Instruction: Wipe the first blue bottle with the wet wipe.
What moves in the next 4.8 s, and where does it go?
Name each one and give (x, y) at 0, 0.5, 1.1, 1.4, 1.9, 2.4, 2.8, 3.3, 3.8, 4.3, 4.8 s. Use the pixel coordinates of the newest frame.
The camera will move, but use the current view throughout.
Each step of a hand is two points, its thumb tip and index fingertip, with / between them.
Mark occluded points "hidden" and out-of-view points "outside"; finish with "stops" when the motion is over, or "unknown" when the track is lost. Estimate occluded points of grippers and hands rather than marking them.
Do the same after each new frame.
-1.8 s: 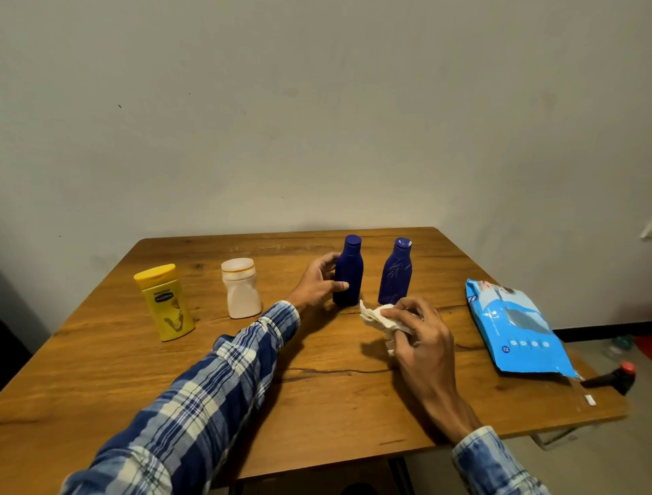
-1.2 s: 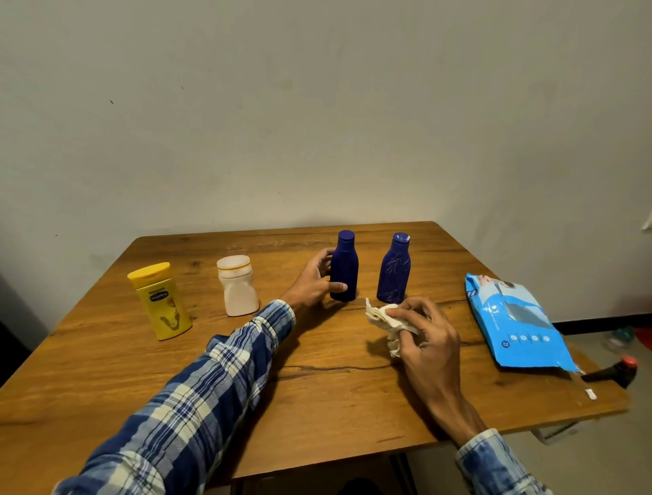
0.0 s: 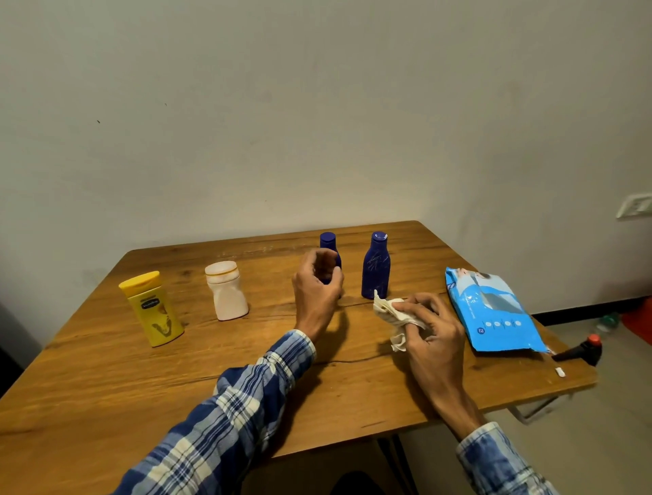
dark blue bottle: (328, 261) (328, 266) (335, 260) (318, 274) (308, 278) (305, 282) (298, 282) (306, 288) (312, 295) (305, 288) (300, 276)
crumpled white wet wipe: (395, 315) (385, 302) (329, 293) (344, 250) (302, 319) (298, 290) (317, 312) (297, 309) (301, 268) (322, 282) (304, 358)
left hand: (337, 271)/(332, 256) (329, 292)/(319, 263) (335, 303)/(323, 258) (330, 303)/(331, 282) (281, 266)/(327, 279) (277, 270)/(326, 281) (291, 281)/(315, 286) (285, 288)/(320, 290) (294, 288)/(323, 290) (287, 277)/(317, 278) (290, 271)/(306, 270)
right hand: (405, 321)/(397, 301) (393, 306)/(384, 288) (344, 303)/(333, 283) (352, 254)/(340, 232) (319, 329)/(300, 315) (308, 313)/(295, 291) (327, 309)/(318, 295) (310, 320)/(295, 305) (313, 285)/(301, 268) (337, 281)/(323, 266) (316, 358)/(308, 345)

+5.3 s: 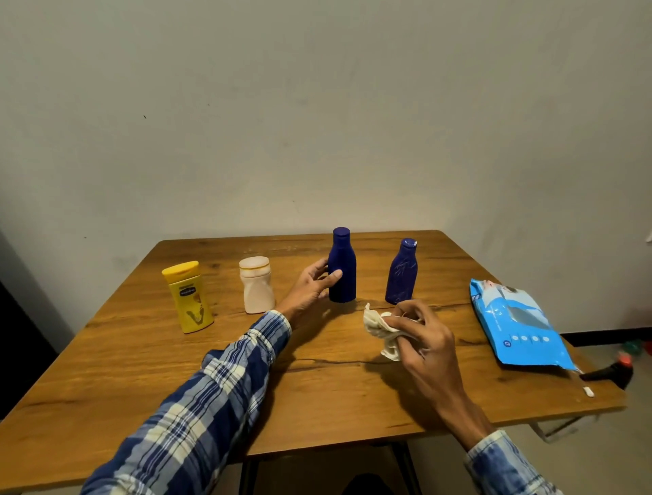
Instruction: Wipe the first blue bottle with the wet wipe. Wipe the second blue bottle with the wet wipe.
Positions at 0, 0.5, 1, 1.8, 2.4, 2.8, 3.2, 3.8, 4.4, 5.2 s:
dark blue bottle: (401, 272) (401, 272) (401, 272) (401, 272) (401, 272) (428, 278) (445, 302) (401, 333) (389, 324) (380, 348)
crumpled white wet wipe: (384, 330) (403, 329) (405, 332) (415, 327) (441, 321) (449, 306) (413, 290) (382, 304) (379, 281) (389, 289)
left hand: (340, 276)/(341, 260) (348, 285)/(348, 262) (345, 290)/(348, 257) (359, 282)/(359, 256) (409, 285)/(388, 252) (413, 289)/(407, 266) (416, 308)/(413, 276) (366, 309)/(385, 292) (358, 289)/(384, 284) (398, 335)/(374, 289)
right hand: (398, 333)/(385, 317) (414, 334)/(402, 315) (417, 336)/(406, 317) (427, 330)/(417, 313) (449, 324)/(443, 306) (459, 313)/(455, 291) (428, 311)/(418, 278) (399, 313)/(386, 288) (394, 300)/(383, 273) (406, 302)/(396, 277)

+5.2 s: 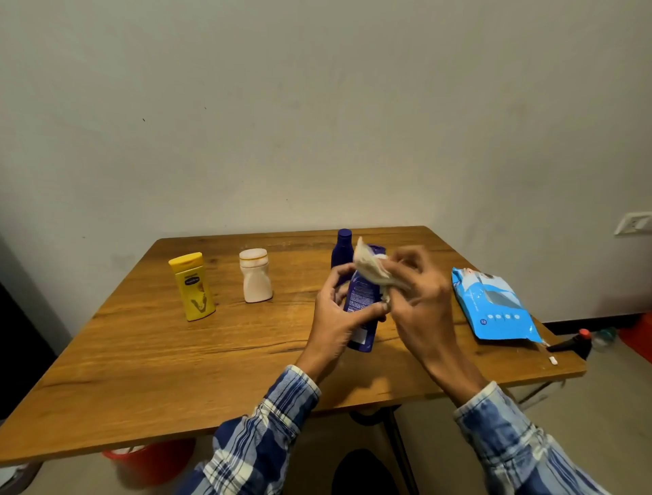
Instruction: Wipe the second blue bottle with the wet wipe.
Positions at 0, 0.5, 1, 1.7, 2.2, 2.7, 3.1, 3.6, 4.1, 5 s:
dark blue bottle: (365, 299) (361, 298) (362, 299) (355, 299) (344, 279) (336, 283) (335, 284) (347, 289) (343, 305) (340, 304)
crumpled white wet wipe: (375, 269) (350, 294) (379, 258) (382, 267) (329, 308) (338, 335) (337, 338) (376, 290) (386, 278) (360, 298)
left hand: (384, 310)/(362, 271) (379, 318)/(358, 270) (381, 320)/(358, 283) (356, 299)/(343, 269) (300, 276)/(333, 264) (330, 282)/(335, 264) (330, 284)/(334, 266) (342, 292)/(340, 269) (362, 322)/(341, 282) (361, 316)/(343, 279)
right hand: (390, 281)/(381, 258) (370, 305)/(363, 277) (381, 272)/(382, 251) (386, 283)/(378, 265) (342, 331)/(333, 306) (355, 342)/(347, 320) (347, 345)/(341, 321) (381, 295)/(377, 275) (392, 278)/(387, 258) (383, 293)/(368, 278)

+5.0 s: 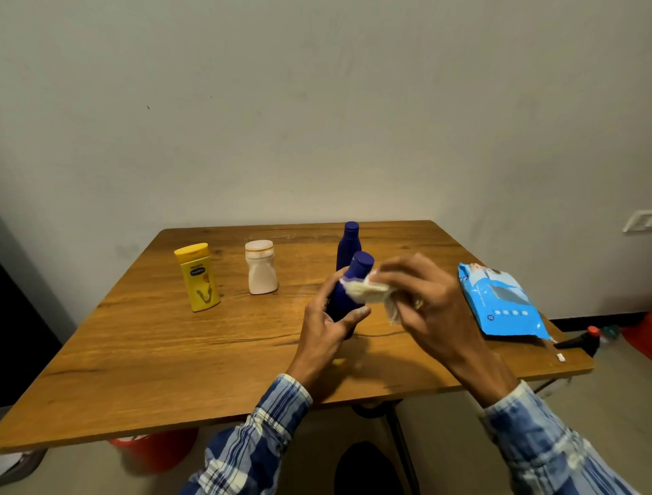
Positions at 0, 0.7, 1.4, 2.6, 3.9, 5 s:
dark blue bottle: (348, 297) (355, 297) (346, 303) (342, 282) (364, 290) (373, 292)
crumpled white wet wipe: (370, 292) (353, 283) (348, 316) (344, 348) (361, 293) (410, 283)
left hand: (370, 309)/(352, 272) (347, 297)/(360, 280) (340, 285)/(367, 292) (320, 260)/(349, 268) (355, 274)/(373, 274) (379, 292)/(380, 270)
right hand: (394, 287)/(379, 271) (363, 312)/(353, 280) (361, 326)/(349, 306) (358, 351)/(347, 334) (379, 293)/(371, 272) (416, 285)/(414, 269)

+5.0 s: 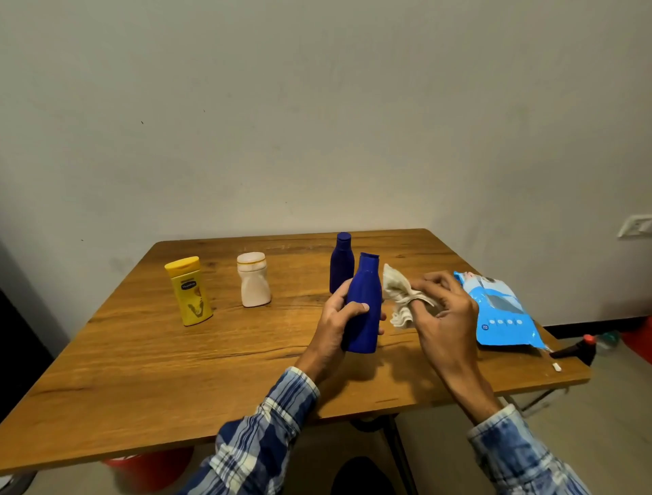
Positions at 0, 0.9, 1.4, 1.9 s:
dark blue bottle: (364, 304) (393, 273) stops
crumpled white wet wipe: (400, 294) (423, 310) (425, 316) (421, 318)
left hand: (369, 304)/(371, 281) (396, 283)/(396, 261) (396, 290)/(392, 262) (396, 290)/(390, 254)
right hand: (406, 296)/(403, 280) (427, 311)/(426, 293) (429, 317)/(429, 299) (425, 320)/(424, 301)

